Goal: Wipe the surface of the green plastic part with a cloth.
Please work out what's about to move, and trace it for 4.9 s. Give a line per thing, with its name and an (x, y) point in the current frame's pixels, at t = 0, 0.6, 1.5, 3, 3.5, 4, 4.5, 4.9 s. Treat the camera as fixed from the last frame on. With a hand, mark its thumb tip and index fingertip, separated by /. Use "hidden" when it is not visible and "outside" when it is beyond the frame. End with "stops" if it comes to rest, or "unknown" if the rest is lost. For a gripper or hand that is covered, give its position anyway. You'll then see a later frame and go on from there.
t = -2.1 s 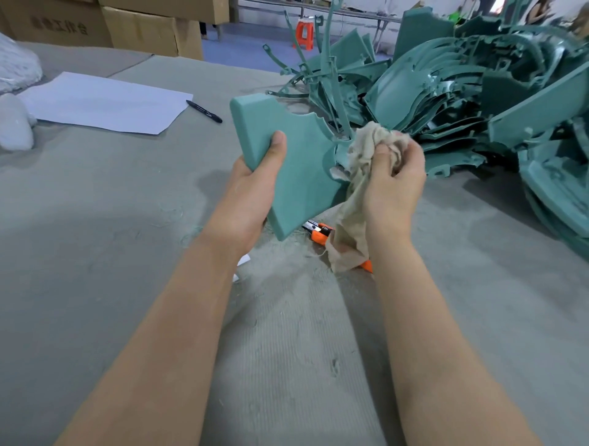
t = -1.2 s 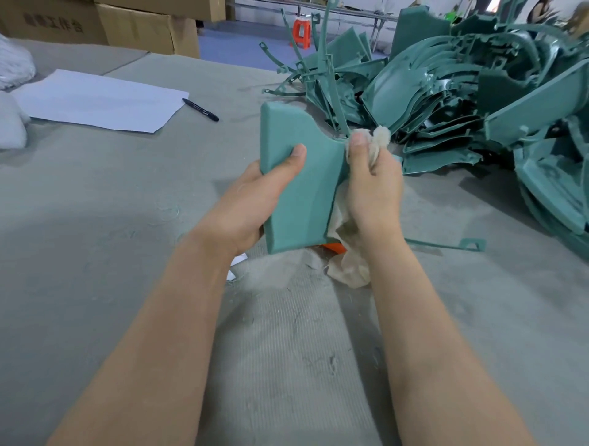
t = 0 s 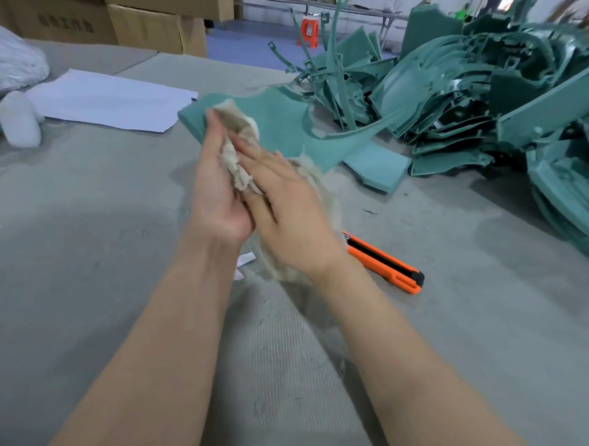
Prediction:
green plastic part: (271, 124) (251, 138) (301, 161) (263, 177) (263, 175) (252, 173) (262, 177) (241, 145)
beige cloth: (239, 152) (313, 207) (376, 211) (383, 233) (385, 229) (379, 207) (391, 213) (379, 213)
left hand: (219, 113)/(254, 130) (207, 118)/(256, 112) (284, 148)/(293, 138) (246, 162)/(243, 149) (246, 163)/(242, 155) (236, 161)/(233, 150) (242, 162)/(241, 151) (221, 134)/(228, 133)
right hand: (245, 190)/(230, 157) (320, 161)/(306, 150) (412, 152)/(416, 150) (443, 159)/(419, 170) (460, 158)/(417, 169) (406, 156)/(405, 152) (431, 152)/(402, 164) (420, 160)/(428, 164)

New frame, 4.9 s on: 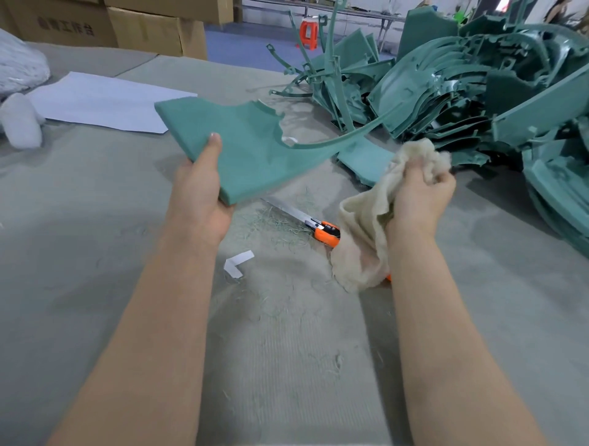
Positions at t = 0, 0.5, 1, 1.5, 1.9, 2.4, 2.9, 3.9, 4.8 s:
green plastic part: (239, 145) (251, 123) (258, 118) (265, 155) (265, 137) (328, 183) (317, 218) (306, 270) (274, 152)
beige cloth: (375, 211) (259, 173) (277, 169) (338, 205) (297, 202) (369, 218) (374, 166) (400, 189) (315, 203)
left hand: (220, 134)/(227, 134) (244, 136)/(258, 134) (247, 135)/(269, 131) (250, 151)/(258, 142) (261, 147)/(275, 142) (296, 172)/(308, 171) (299, 191)/(309, 197) (297, 241)/(299, 257) (236, 136)/(243, 157)
right hand: (416, 159)/(423, 163) (253, 170)/(258, 171) (270, 162)/(277, 168) (371, 146)/(366, 152) (302, 157)/(314, 158) (408, 160)/(426, 163) (367, 162)/(362, 162) (440, 140)/(424, 144) (321, 157)/(309, 153)

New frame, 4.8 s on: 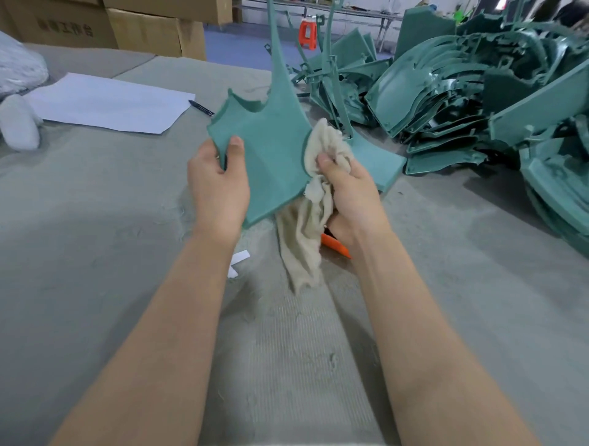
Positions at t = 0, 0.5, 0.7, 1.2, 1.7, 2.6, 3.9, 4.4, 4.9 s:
green plastic part: (270, 152) (284, 157) (276, 156) (237, 122) (311, 166) (245, 115) (299, 119) (286, 151) (285, 142)
beige cloth: (311, 202) (335, 210) (324, 197) (266, 226) (325, 235) (255, 150) (317, 225) (324, 216) (360, 202)
left hand: (231, 135)/(238, 157) (251, 151)/(264, 160) (247, 158)/(255, 157) (221, 135)/(212, 137) (296, 159)/(291, 156) (242, 148)/(265, 144) (231, 105)/(252, 122) (267, 143)/(272, 133) (261, 135)/(265, 127)
right hand: (316, 157)/(305, 153) (375, 162)/(363, 166) (351, 156)/(362, 131) (260, 175)/(250, 194) (341, 155)/(341, 161) (237, 193)/(235, 170) (349, 139)/(324, 150) (353, 137)/(334, 147) (434, 157)/(391, 164)

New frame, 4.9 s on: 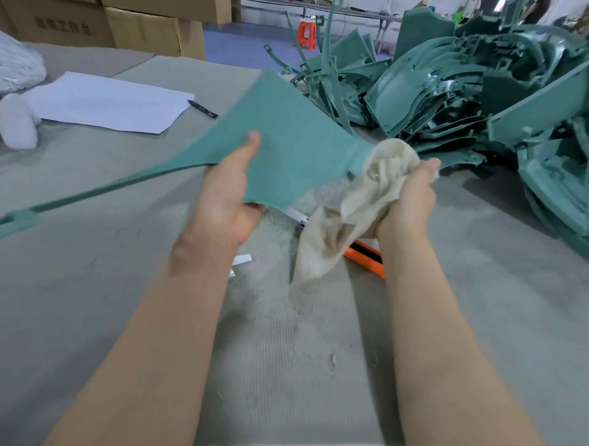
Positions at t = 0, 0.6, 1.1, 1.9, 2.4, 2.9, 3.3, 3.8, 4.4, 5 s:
green plastic part: (285, 143) (271, 159) (213, 155) (268, 133) (255, 130) (283, 147) (290, 154) (274, 142) (296, 158) (312, 199)
beige cloth: (359, 202) (344, 139) (259, 132) (293, 153) (309, 151) (379, 165) (338, 151) (332, 148) (362, 168) (348, 162)
left hand: (262, 136)/(265, 127) (293, 173)/(295, 160) (246, 146)/(259, 137) (260, 137)/(266, 130) (232, 134)/(244, 130) (255, 142)/(262, 137) (269, 146)/(277, 142) (256, 140)/(276, 138) (273, 145)/(289, 139) (295, 156)/(311, 169)
right hand: (433, 158)/(390, 165) (362, 118)/(390, 80) (255, 173)/(264, 161) (282, 149)/(294, 149) (302, 155)/(318, 146) (389, 158)/(370, 164) (353, 146)/(334, 168) (316, 147)/(334, 134) (357, 168)/(362, 170) (342, 165)/(343, 159)

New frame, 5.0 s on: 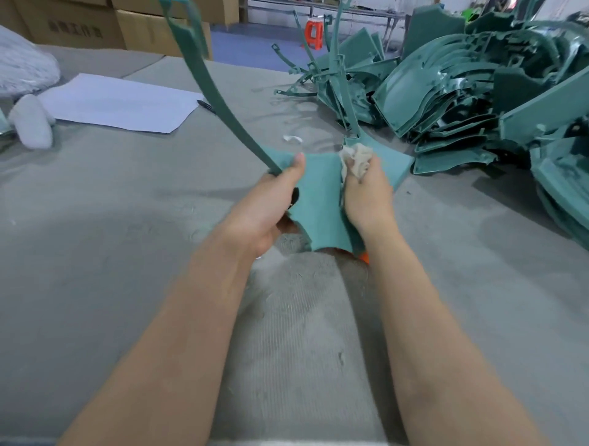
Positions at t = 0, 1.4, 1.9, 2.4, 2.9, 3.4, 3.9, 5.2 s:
green plastic part: (320, 198) (280, 124) (316, 192) (309, 163) (288, 176) (288, 155) (284, 175) (273, 162)
beige cloth: (356, 161) (257, 159) (394, 142) (379, 170) (419, 171) (361, 180) (409, 158) (420, 183)
left hand: (304, 154)/(320, 167) (246, 127)/(266, 133) (283, 168)/(301, 178) (318, 176)/(318, 164) (281, 184)/(282, 172) (277, 163)/(278, 154) (274, 179)/(280, 164) (274, 179)/(271, 158)
right hand: (350, 164)/(351, 158) (265, 187)/(253, 149) (383, 139)/(374, 136) (368, 157)/(366, 158) (421, 160)/(419, 154) (388, 147)/(368, 150) (428, 146)/(436, 138) (462, 152)/(437, 168)

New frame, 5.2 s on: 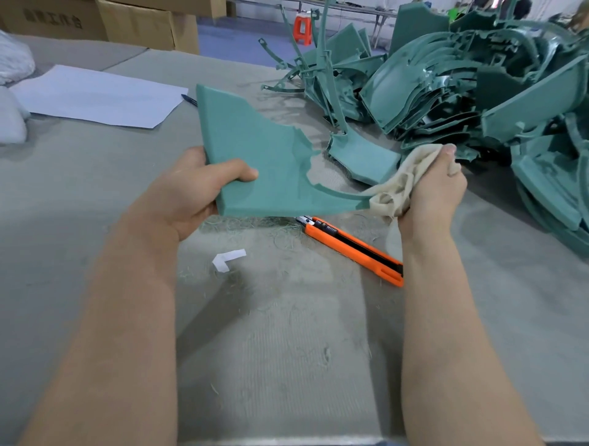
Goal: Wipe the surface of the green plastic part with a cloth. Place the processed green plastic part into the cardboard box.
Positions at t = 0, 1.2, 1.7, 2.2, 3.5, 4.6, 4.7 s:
green plastic part: (258, 158) (275, 128) (266, 121) (257, 114) hidden hidden hidden
beige cloth: (405, 179) (326, 100) (324, 110) (323, 118) hidden (46, 138) (145, 134)
left hand: (259, 175)/(256, 154) (283, 176)/(291, 185) unknown
right hand: (445, 148)/(421, 164) (295, 124)/(300, 98) unknown

